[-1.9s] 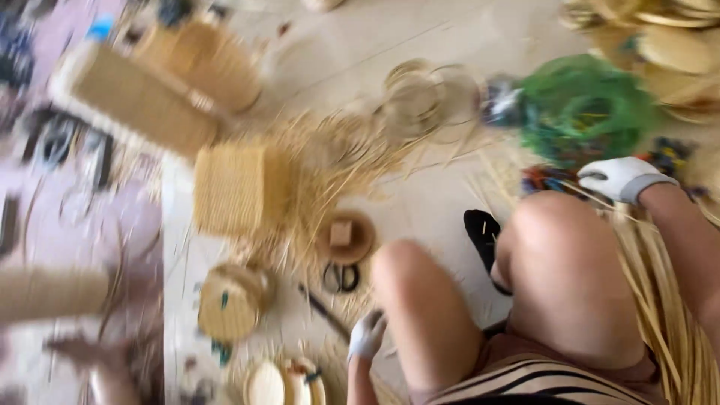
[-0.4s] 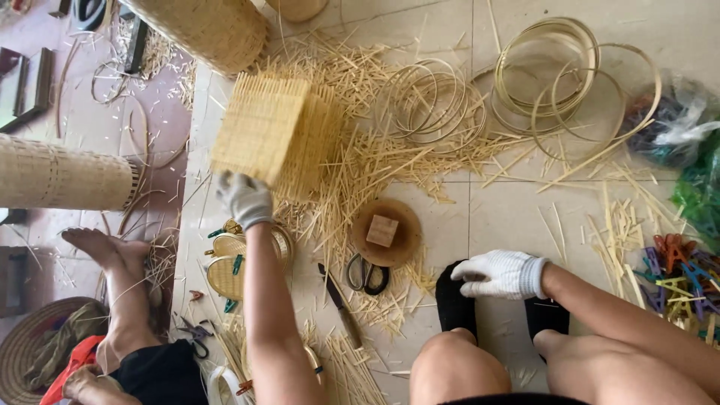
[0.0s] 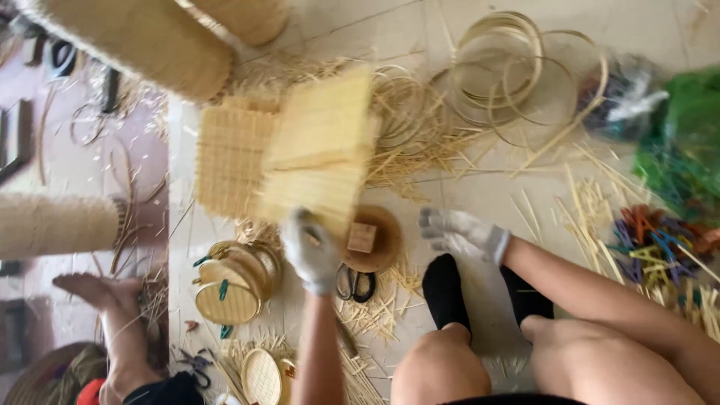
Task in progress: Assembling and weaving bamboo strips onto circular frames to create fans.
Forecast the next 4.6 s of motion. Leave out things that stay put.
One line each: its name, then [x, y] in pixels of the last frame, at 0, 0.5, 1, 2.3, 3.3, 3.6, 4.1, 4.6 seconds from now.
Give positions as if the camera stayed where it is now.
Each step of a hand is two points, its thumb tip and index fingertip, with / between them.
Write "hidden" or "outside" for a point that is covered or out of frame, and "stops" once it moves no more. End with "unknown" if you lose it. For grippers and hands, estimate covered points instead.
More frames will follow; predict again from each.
square woven bamboo mat: [313, 189] [368, 230] [499, 186] [457, 213] [451, 222] [430, 226] [432, 237] [446, 236]
square woven bamboo mat: [324, 118] [259, 150] stops
round wooden mold with block handle: [369, 239] [369, 239] [369, 239] [360, 236] [412, 254] [328, 263] [377, 267] [442, 248]
left hand: [309, 221]/[308, 212] [366, 288]/[366, 288] [372, 167]/[356, 154] [373, 239]/[346, 215] [415, 253]/[398, 227] [333, 255]/[305, 249] [371, 257]/[350, 244] [451, 251]/[443, 223]
right hand: [434, 223]/[422, 214] [449, 227]/[424, 227] [523, 209]/[517, 195] [494, 221]/[487, 215] [480, 225]/[471, 215] [482, 228]/[461, 218] [468, 222]/[463, 214] [481, 227]/[477, 223]

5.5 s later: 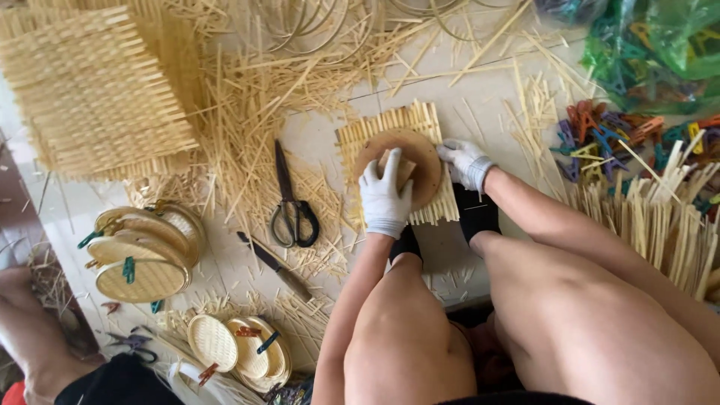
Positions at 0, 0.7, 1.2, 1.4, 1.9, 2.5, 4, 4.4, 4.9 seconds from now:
square woven bamboo mat: [398, 164] [396, 164] [397, 163] [396, 163] [397, 161] [386, 124] [421, 170] stops
round wooden mold with block handle: [398, 170] [396, 167] [397, 168] [396, 166] [399, 163] [390, 155] hidden hidden hidden
left hand: [407, 183]/[395, 148] [408, 184]/[399, 144] [407, 184]/[399, 142] [407, 183]/[398, 141] [408, 182]/[397, 143] [319, 171]/[306, 155] [392, 159]/[367, 130] [392, 160]/[371, 127] [393, 160]/[370, 125]
right hand: [438, 147]/[435, 142] [438, 145]/[435, 143] [438, 145]/[433, 145] [437, 144]/[433, 144] [465, 120]/[436, 140] [419, 155]/[421, 151] [437, 164]/[422, 103] [437, 164]/[417, 110] [434, 165]/[416, 109]

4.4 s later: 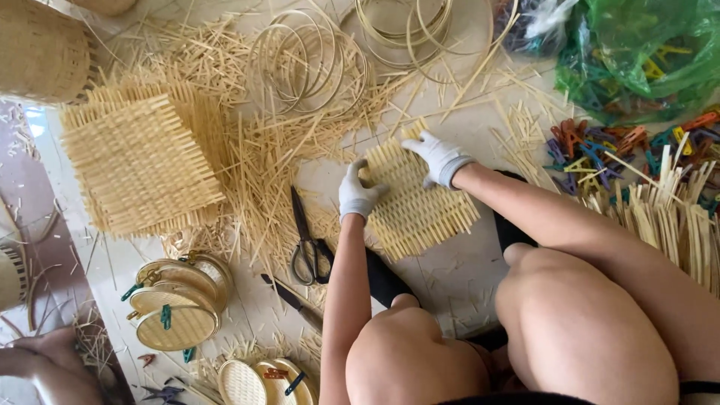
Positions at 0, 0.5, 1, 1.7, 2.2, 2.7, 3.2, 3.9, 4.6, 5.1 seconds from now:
square woven bamboo mat: [413, 191] [410, 192] [409, 192] [399, 173] [398, 169] [394, 174] [396, 176] [393, 176] [386, 164] [391, 160]
left hand: [386, 189]/[365, 162] [387, 189]/[363, 160] [382, 187]/[367, 167] [385, 202]/[390, 179] [395, 232]/[395, 181] [396, 233]/[400, 188] [392, 235]/[396, 192] [388, 236]/[395, 191] [414, 220]/[400, 182] [414, 210]/[402, 175]
right hand: [428, 189]/[404, 144] [425, 190]/[403, 143] [426, 187]/[403, 144] [422, 173]/[417, 163] [438, 217]/[417, 161] [440, 214]/[415, 167] [438, 217]/[417, 164] [436, 217]/[419, 163] [417, 214]/[402, 168] [390, 182]/[382, 140]

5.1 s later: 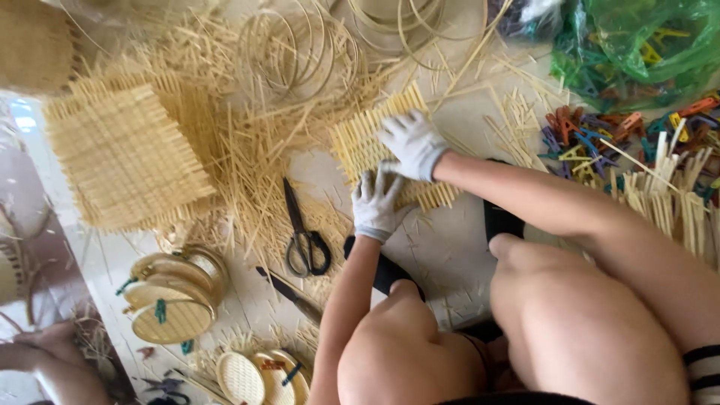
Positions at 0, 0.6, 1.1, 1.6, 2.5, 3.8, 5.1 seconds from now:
square woven bamboo mat: [391, 155] [406, 186] [414, 175] [411, 160] [406, 179] [406, 171] [392, 181]
thin bamboo ring: hidden hidden hidden hidden hidden outside [393, 183]
left hand: [416, 207]/[403, 171] [428, 231]/[414, 197] [229, 256]/[211, 210] [415, 202]/[421, 175] [380, 194]/[363, 196] [397, 193]/[397, 164] [348, 196]/[340, 180]
right hand: [391, 179]/[382, 135] [377, 179]/[361, 144] [376, 164]/[384, 156] [426, 155]/[431, 138] [431, 167]/[446, 150] [464, 29]/[457, 30] [421, 153]/[426, 141]

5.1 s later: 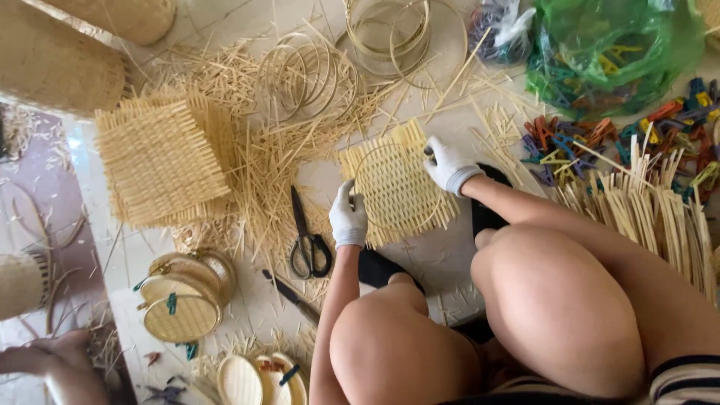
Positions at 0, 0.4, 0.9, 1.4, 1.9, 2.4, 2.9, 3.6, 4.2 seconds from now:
square woven bamboo mat: [397, 185] [398, 187] [395, 190] [397, 195] [402, 196] [405, 203] [403, 198] [413, 198] [409, 208]
thin bamboo ring: [398, 187] [398, 189] [396, 192] [397, 195] [403, 198] [405, 205] [404, 200] [414, 197] [409, 203]
left hand: [357, 195]/[351, 182] [360, 196]/[356, 186] [358, 197]/[356, 190] [356, 203]/[354, 182] [362, 208]/[357, 190] [364, 211]/[362, 195] [366, 212]/[362, 195] [385, 176]/[389, 162] [378, 172]/[379, 167]
right hand: [423, 161]/[428, 151] [426, 168]/[427, 157] [423, 171]/[423, 160] [424, 175]/[424, 165] [429, 176]/[428, 167] [434, 183]/[431, 174] [431, 180]/[431, 171] [418, 161]/[411, 159] [391, 161]/[401, 164]

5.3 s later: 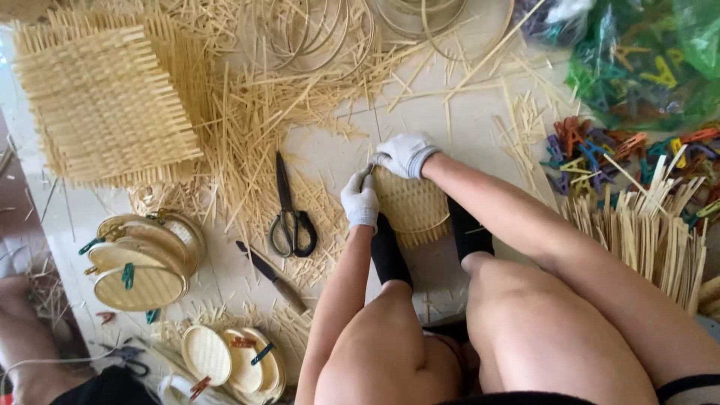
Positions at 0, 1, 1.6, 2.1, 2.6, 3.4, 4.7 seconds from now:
square woven bamboo mat: [411, 202] [421, 199] [411, 169] [419, 187] [424, 198] [423, 206] [423, 194]
thin bamboo ring: [411, 195] [421, 197] [415, 171] [419, 191] [424, 197] [423, 202] [423, 194]
left hand: [369, 176]/[368, 166] [434, 233]/[439, 242] [372, 161]/[369, 169] [390, 160]/[374, 141] [395, 168]/[399, 151] [392, 166]/[393, 159] [385, 201]/[379, 184]
right hand: [372, 159]/[378, 156] [359, 196]/[386, 194] [438, 127]/[446, 134] [417, 154]/[413, 143] [422, 154]/[411, 149] [398, 158]/[402, 163] [448, 157]/[450, 152]

